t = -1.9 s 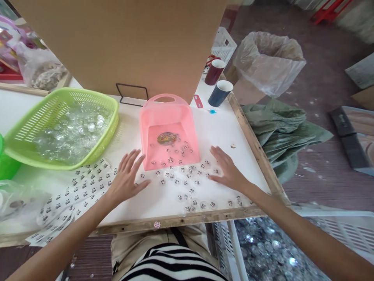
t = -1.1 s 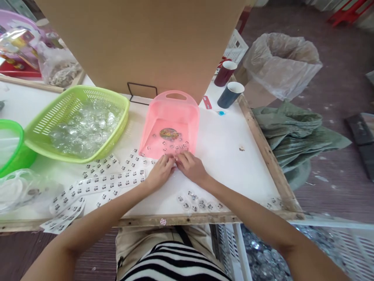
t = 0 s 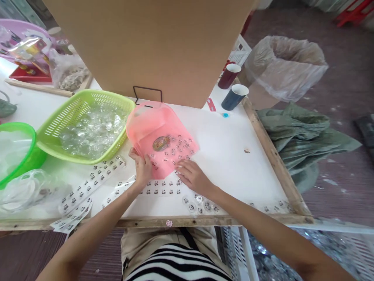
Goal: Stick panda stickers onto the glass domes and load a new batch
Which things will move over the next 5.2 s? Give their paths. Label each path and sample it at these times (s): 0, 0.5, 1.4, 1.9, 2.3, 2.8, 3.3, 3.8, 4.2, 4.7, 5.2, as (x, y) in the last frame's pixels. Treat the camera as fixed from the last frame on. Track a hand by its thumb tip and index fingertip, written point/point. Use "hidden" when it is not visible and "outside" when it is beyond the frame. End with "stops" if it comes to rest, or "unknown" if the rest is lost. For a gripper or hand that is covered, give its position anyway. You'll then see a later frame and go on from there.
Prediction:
left hand: (145, 152)/(137, 145) (155, 158)/(142, 151) unknown
right hand: (180, 176)/(174, 169) (174, 167)/(177, 149) (262, 196)/(271, 194) (254, 208)/(264, 194) (225, 202)/(229, 187) (194, 179)/(192, 168) (191, 154)/(188, 139) (195, 166)/(194, 161) (197, 174)/(194, 169) (184, 172)/(182, 162) (182, 179)/(182, 169)

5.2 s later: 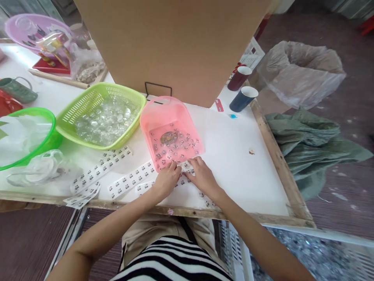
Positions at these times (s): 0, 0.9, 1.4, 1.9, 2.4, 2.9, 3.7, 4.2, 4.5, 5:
left hand: (178, 175)/(180, 176) (169, 173)/(167, 166) (164, 177)/(167, 175) (176, 164)/(177, 153) (174, 163)/(176, 159) (175, 175)/(179, 173) (179, 152)/(180, 138) (170, 181)/(173, 169) (173, 198)/(176, 189) (164, 191)/(166, 185)
right hand: (186, 173)/(186, 164) (186, 181)/(186, 165) (188, 177)/(186, 172) (189, 178)/(188, 172) (184, 161)/(183, 157) (206, 183)/(202, 176) (203, 179)/(201, 173) (186, 154)/(182, 148) (186, 159)/(186, 155) (190, 160)/(190, 154)

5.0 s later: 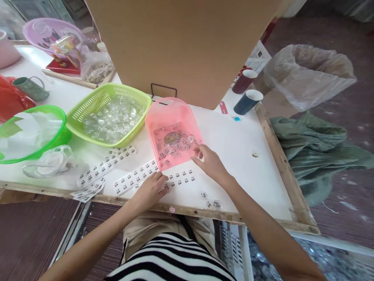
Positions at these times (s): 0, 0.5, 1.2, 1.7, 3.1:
left hand: (166, 188)/(168, 183) (183, 193)/(190, 191) (203, 205)/(205, 202) (206, 208)/(204, 203) (155, 142)/(153, 137)
right hand: (192, 159)/(192, 153) (213, 203)/(211, 197) (213, 205)/(209, 201) (211, 204)/(207, 201) (196, 131)/(197, 134)

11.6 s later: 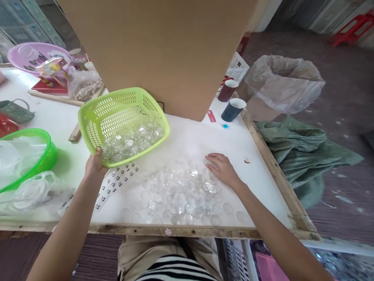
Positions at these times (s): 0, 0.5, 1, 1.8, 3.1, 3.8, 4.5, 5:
lime green perforated basket: (124, 126) (115, 129) (104, 132) stops
right hand: (207, 165)/(204, 159) (211, 158)/(211, 154) (197, 158)/(193, 158) (213, 157)/(210, 154) (229, 166)/(224, 165) (225, 167)/(224, 164) (231, 163)/(231, 164) (228, 165)/(227, 162)

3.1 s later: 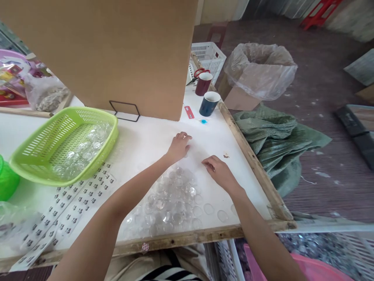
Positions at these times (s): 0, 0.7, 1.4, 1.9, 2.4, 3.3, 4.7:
left hand: (188, 146)/(192, 140) (187, 157)/(188, 155) (201, 163)/(201, 163) (191, 157)/(187, 156) (168, 162)/(177, 159) (176, 159)/(178, 160) (174, 159)/(178, 159)
right hand: (207, 166)/(202, 165) (203, 167)/(202, 163) (208, 162)/(210, 163) (206, 164)/(206, 161) (212, 160)/(211, 158) (215, 156)/(212, 151) (182, 171)/(176, 169)

